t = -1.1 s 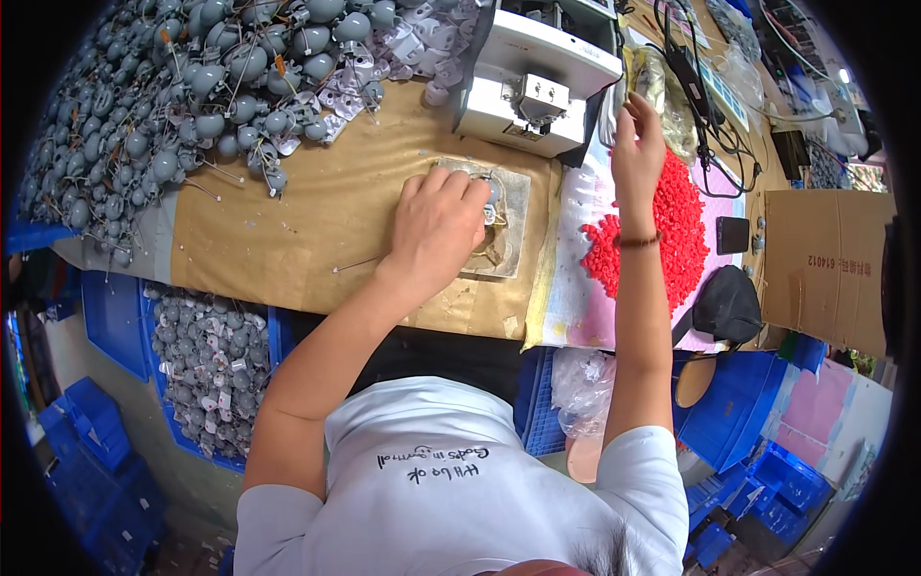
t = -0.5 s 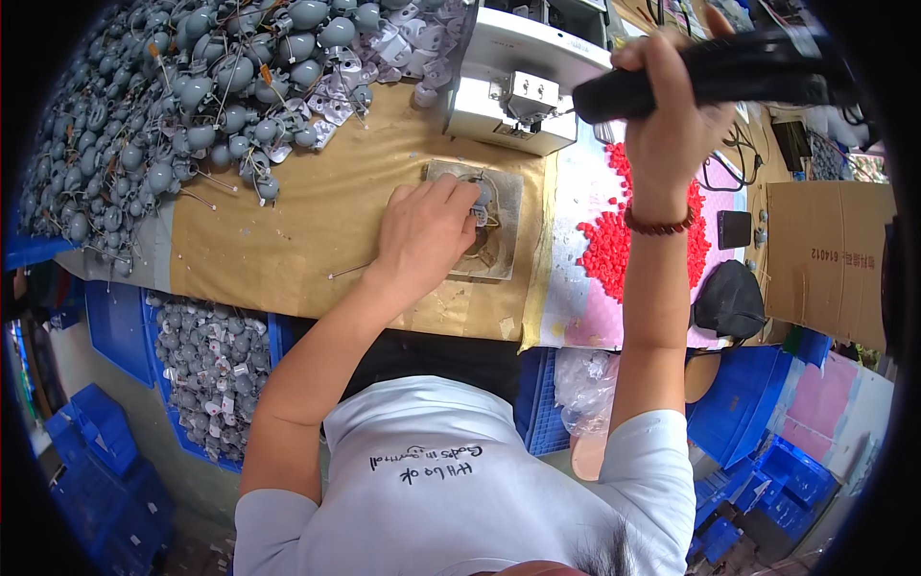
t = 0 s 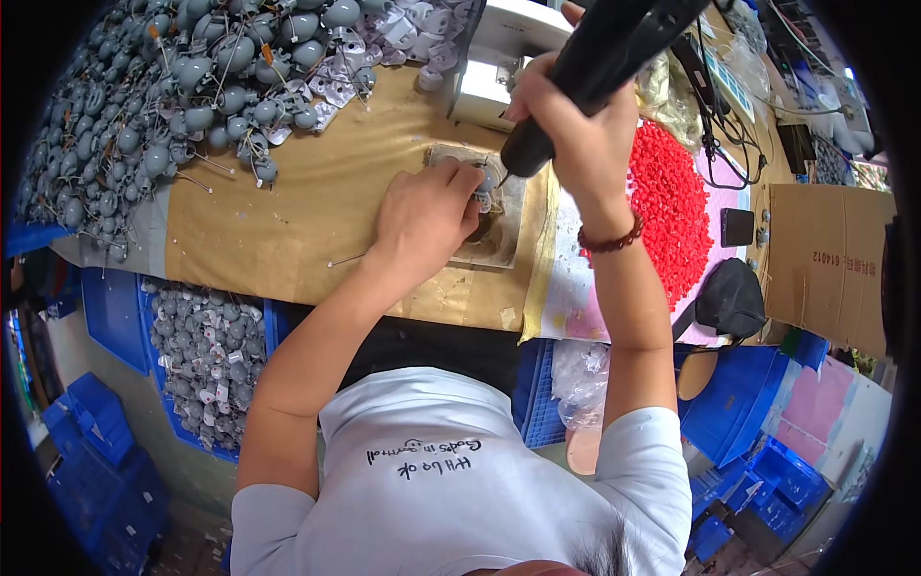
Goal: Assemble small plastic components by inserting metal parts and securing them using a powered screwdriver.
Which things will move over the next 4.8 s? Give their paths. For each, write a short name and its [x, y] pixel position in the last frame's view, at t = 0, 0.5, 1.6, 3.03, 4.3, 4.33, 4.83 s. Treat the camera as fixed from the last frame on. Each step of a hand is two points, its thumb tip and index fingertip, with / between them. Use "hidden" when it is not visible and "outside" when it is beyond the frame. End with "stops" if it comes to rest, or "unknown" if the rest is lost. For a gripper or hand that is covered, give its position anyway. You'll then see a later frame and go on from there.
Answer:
black electric screwdriver: [597, 60] [615, 95] hidden hidden hidden hidden hidden
grey round plastic component with wire: [486, 181] [480, 193] [484, 193] [136, 328] hidden hidden hidden
left hand: [472, 205]/[478, 179] [470, 208]/[473, 183] [469, 215]/[475, 187] [141, 329]/[129, 317] [458, 215]/[468, 201] [472, 221]/[485, 209] [342, 89]/[363, 59]
right hand: [514, 77]/[544, 51] [483, 149]/[511, 111] [565, 150]/[576, 127] [639, 187]/[640, 175] [600, 191]/[599, 180] [590, 193]/[590, 183] [480, 211]/[481, 204]

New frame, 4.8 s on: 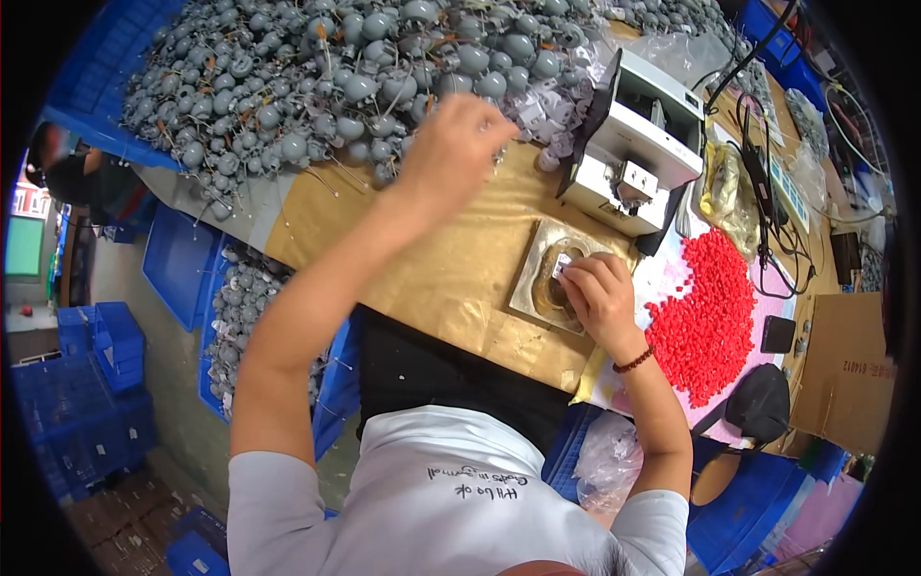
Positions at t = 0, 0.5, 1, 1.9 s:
grey round plastic component with wire: hidden [502, 30] [519, 339] hidden
left hand: [486, 151]/[508, 132] [483, 54]/[482, 44] [566, 259]/[571, 281] [517, 312]/[538, 292]
right hand: [567, 282]/[570, 276] [582, 274]/[599, 245] [612, 278]/[604, 258] [579, 296]/[568, 272]

